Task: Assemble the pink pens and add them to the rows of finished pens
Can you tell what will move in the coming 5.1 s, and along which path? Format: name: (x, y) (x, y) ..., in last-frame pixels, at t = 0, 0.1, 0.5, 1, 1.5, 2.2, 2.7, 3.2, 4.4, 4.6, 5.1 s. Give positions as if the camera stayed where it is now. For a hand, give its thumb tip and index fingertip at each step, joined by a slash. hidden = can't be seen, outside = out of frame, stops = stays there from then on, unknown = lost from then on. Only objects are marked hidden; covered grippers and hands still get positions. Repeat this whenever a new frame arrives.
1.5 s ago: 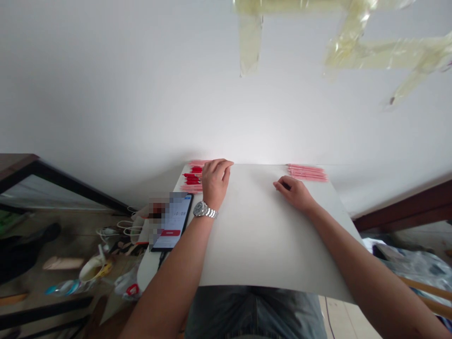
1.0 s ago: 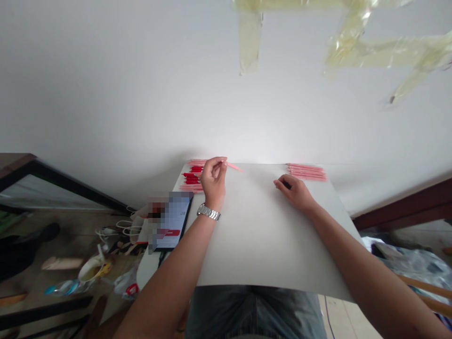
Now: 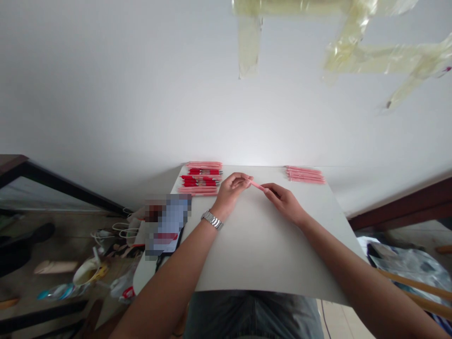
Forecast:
left hand: (250, 182)/(248, 179) (251, 183)/(250, 179) (253, 184)/(257, 182) (255, 186)/(262, 184) (250, 183)/(256, 182) (253, 184)/(259, 187) (252, 183)/(259, 187) (253, 182)/(258, 187) stops
right hand: (266, 190)/(260, 189) (265, 192)/(260, 193) (267, 192)/(260, 199) (265, 195)/(259, 201) (264, 197)/(257, 196) (263, 195)/(260, 199) (262, 195)/(261, 199) (263, 195)/(264, 200) (264, 194)/(262, 194) stops

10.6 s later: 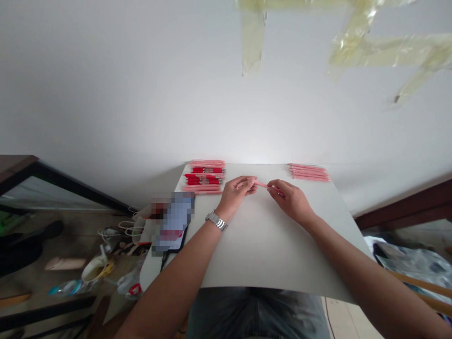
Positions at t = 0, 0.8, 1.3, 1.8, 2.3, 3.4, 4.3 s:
short pink pen grip section: (258, 184) (253, 180) (246, 178) (241, 181) (242, 180) (244, 182) (245, 185)
left hand: (254, 181)/(257, 179) (247, 175)/(249, 175) (241, 172)/(243, 173) (242, 173)/(241, 172) (242, 182)/(246, 175) (245, 188)/(247, 183) (248, 187)/(249, 179)

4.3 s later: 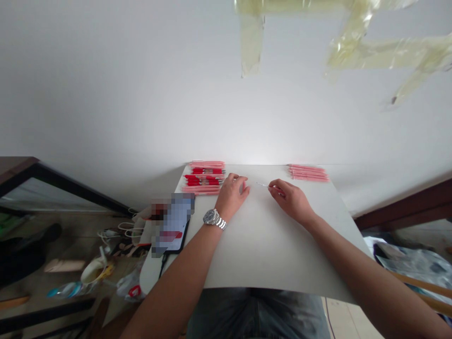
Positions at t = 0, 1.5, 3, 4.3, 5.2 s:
left hand: (248, 187)/(248, 180) (258, 184)/(256, 184) (241, 184)/(243, 184) (251, 181)/(253, 176) (260, 186)/(258, 185)

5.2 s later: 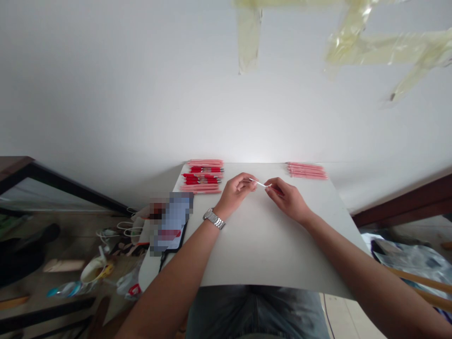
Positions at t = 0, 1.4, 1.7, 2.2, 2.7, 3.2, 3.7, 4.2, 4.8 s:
thin white pen refill: (260, 184) (233, 185) (235, 185) (235, 188) (236, 192) (240, 192) stops
left hand: (258, 184)/(257, 183) (237, 179)/(238, 173) (236, 181)/(239, 177) (237, 182)/(239, 179) (239, 182)/(239, 179) (237, 176)/(238, 176) (256, 187)/(258, 180) (260, 188)/(261, 188) (253, 183)/(256, 182)

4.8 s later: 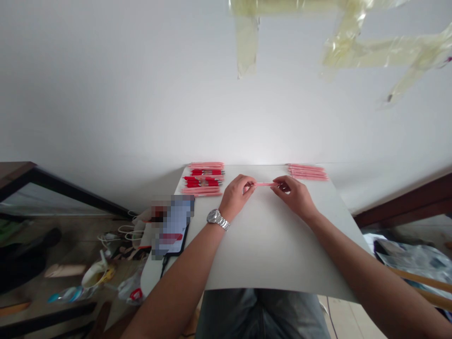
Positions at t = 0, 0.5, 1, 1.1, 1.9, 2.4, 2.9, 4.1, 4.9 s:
left hand: (253, 185)/(256, 184) (252, 188)/(255, 186) (252, 189)/(254, 187) (252, 189)/(254, 187) (248, 187)/(249, 186) (242, 183)/(244, 185) (252, 189)/(255, 184) (237, 181)/(239, 180) (239, 185)/(243, 183)

